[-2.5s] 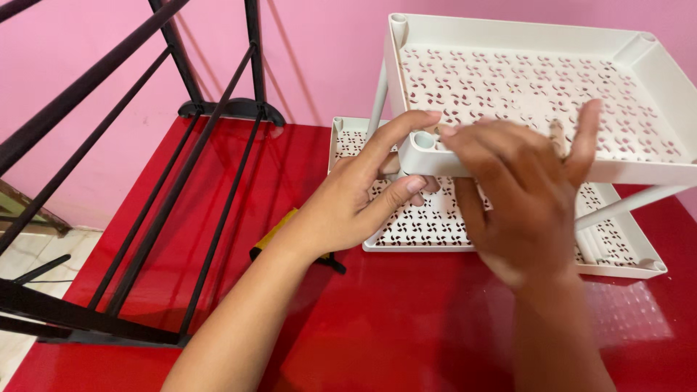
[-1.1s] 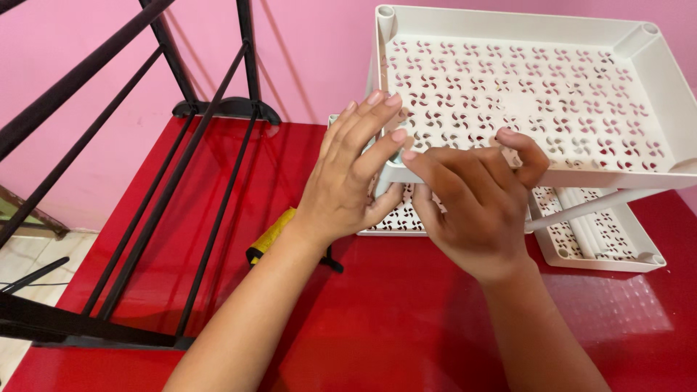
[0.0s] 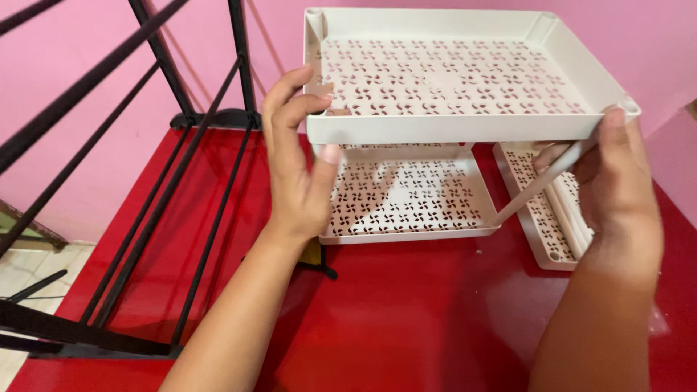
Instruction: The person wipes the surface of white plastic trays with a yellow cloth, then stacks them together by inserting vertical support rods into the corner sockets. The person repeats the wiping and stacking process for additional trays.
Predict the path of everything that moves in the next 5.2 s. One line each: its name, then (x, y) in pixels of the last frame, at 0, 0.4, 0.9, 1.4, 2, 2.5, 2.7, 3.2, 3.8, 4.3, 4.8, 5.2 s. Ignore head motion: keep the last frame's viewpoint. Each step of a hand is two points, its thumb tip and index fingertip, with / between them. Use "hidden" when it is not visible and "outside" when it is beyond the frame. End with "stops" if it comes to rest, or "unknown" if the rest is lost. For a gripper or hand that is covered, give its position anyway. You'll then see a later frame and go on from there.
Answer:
white two-tier plastic rack: (436, 136) (439, 134) (432, 140) (425, 141) (424, 142) (433, 142) (453, 166) (428, 192) (428, 205) (418, 203) (423, 201) (427, 199)
left hand: (342, 139)/(327, 109) (291, 96)/(284, 75) (293, 114)/(279, 69) (292, 122)/(284, 70) (298, 128)/(290, 62) (290, 135)/(281, 54) (283, 124)/(294, 54) (283, 111)/(321, 76) (284, 117)/(314, 71) (286, 108)/(320, 84) (292, 106)/(294, 62) (313, 151)/(352, 131)
right hand: (628, 111)/(570, 112) (650, 116)/(572, 125) (621, 122)/(585, 116) (605, 129)/(593, 104) (601, 131)/(580, 91) (637, 139)/(608, 84) (667, 121)/(639, 78) (588, 122)/(568, 100) (591, 105)/(568, 88) (583, 107)/(557, 105) (647, 118)/(609, 105) (567, 197)/(542, 171)

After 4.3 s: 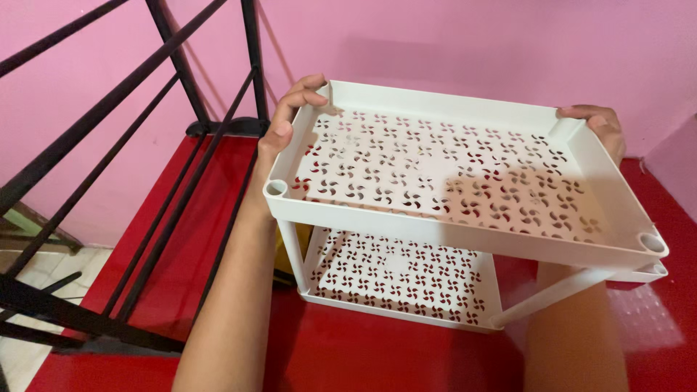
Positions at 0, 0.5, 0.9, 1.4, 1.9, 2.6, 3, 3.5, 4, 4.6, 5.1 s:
white two-tier plastic rack: (425, 216) (428, 213) (431, 210) (422, 206) (425, 190) (427, 195) (430, 191) (437, 193) (440, 194) (463, 183) (467, 184)
left hand: (292, 120)/(327, 98) (298, 118)/(302, 77) (317, 161)/(356, 142) (311, 174)/(366, 152) (313, 165)/(345, 162) (328, 163)/(339, 155) (388, 185)/(369, 131) (359, 226)/(291, 149) (345, 305)/(347, 255) (354, 291)/(355, 252) (360, 290)/(359, 251)
right hand: (595, 120)/(569, 118) (661, 129)/(620, 116) (579, 210)/(553, 183) (587, 198)/(534, 178) (597, 167)/(568, 153) (603, 160)/(595, 128) (631, 141)/(603, 128) (544, 253)/(554, 212) (502, 310)/(502, 292) (519, 307)/(521, 289) (563, 291)/(576, 250)

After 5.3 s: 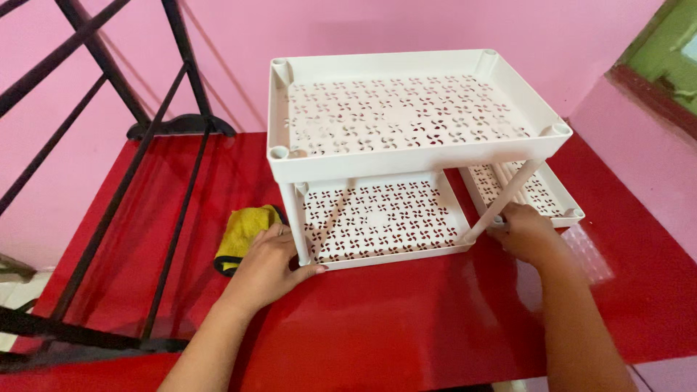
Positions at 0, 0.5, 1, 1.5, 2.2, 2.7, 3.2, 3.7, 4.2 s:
white two-tier plastic rack: (397, 161) (436, 157) (490, 136) (519, 114) (500, 114) (500, 114) (499, 115) (508, 116) (539, 117)
white tray holding support rods: (525, 191) (560, 192) (593, 193) (591, 191) (573, 228) (535, 258) (541, 279) (547, 281) (505, 277)
yellow and gray cloth: (244, 236) (244, 236) (244, 236) (244, 236) (413, 194) (393, 196) (389, 201) (371, 222) (348, 230)
left hand: (319, 270)/(308, 251) (383, 283)/(374, 249) (461, 259)/(464, 251) (513, 244)/(532, 221) (445, 223)/(455, 205) (437, 226)/(447, 198) (429, 221)/(438, 216) (455, 239)/(437, 236) (427, 239)/(413, 235)
right hand: (491, 233)/(495, 211) (521, 248)/(524, 225) (542, 245)/(549, 228) (540, 247)/(551, 234) (490, 272)/(487, 231) (444, 265)/(440, 232) (479, 217)/(474, 209) (492, 217)/(488, 213) (540, 207)/(537, 205)

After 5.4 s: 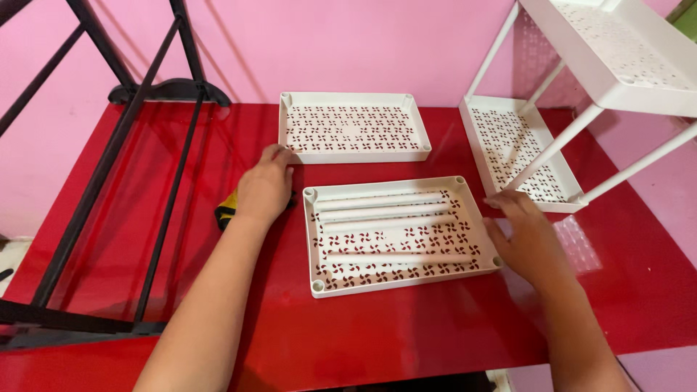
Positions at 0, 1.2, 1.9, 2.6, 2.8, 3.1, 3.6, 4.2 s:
white tray holding support rods: (397, 233) (376, 220) (370, 160) (294, 131) stops
empty white perforated tray: (353, 128) (333, 93) (345, 116) (379, 181) (369, 180) (373, 186) (358, 181) (358, 181)
yellow and gray cloth: (231, 207) (231, 207) (231, 207) (231, 207) (231, 207) (231, 207) (287, 217) (336, 216)
left hand: (291, 171)/(293, 155) (294, 165)/(282, 163) (330, 190)/(319, 183) (319, 190)/(311, 181) (326, 205)/(311, 198) (329, 211)/(304, 216) (280, 170)/(290, 187) (341, 233)/(338, 219)
right hand: (489, 219)/(494, 203) (428, 258)/(426, 251) (384, 169)/(391, 146) (425, 164)/(415, 149) (416, 148)/(407, 151) (413, 151)/(410, 153) (364, 227)/(357, 183) (385, 214)/(385, 207)

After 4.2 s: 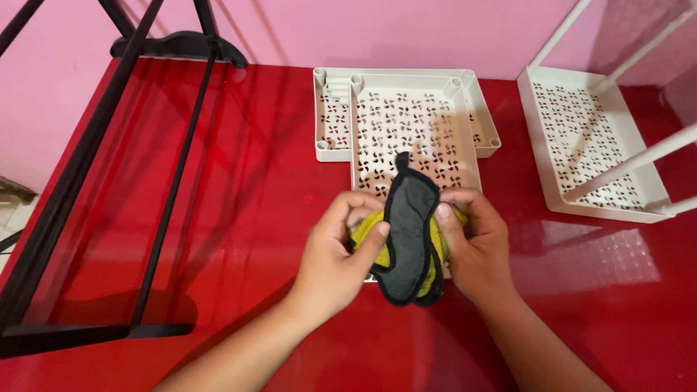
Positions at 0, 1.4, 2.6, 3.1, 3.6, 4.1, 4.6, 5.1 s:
yellow and gray cloth: (408, 234) (452, 216) (377, 229) (390, 251) (384, 269) (381, 275) (406, 253) (442, 234)
left hand: (391, 231)/(387, 214) (432, 316)/(422, 224) (340, 187)/(336, 180) (384, 289)/(382, 280) (386, 233)/(378, 233) (394, 241)/(390, 231) (389, 238)/(390, 222) (343, 225)/(348, 205)
right hand: (440, 206)/(440, 197) (450, 213)/(474, 175) (446, 224)/(448, 223) (440, 221)/(452, 207) (427, 243)/(429, 221) (409, 275)/(402, 252) (466, 220)/(466, 208) (550, 193)/(546, 189)

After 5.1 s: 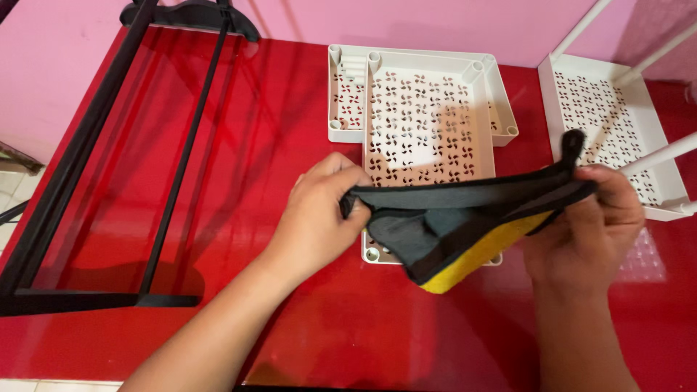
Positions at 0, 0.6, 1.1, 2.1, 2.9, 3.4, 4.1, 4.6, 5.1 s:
yellow and gray cloth: (463, 223) (458, 183) (430, 197) (438, 177) (423, 190) (438, 199) (433, 184) (409, 205) (437, 223)
left hand: (357, 211)/(363, 190) (314, 126)/(304, 112) (333, 173)/(347, 154) (347, 193)/(349, 190) (342, 163)/(335, 127) (352, 199)/(354, 151) (353, 156)/(346, 163) (417, 235)/(411, 207) (413, 245)/(412, 183)
right hand: (575, 186)/(572, 182) (621, 157)/(620, 150) (532, 163)/(554, 149) (533, 162)/(534, 150) (504, 163)/(511, 157) (525, 159)/(532, 137) (532, 162)/(554, 151) (436, 211)/(449, 188) (476, 211)/(489, 182)

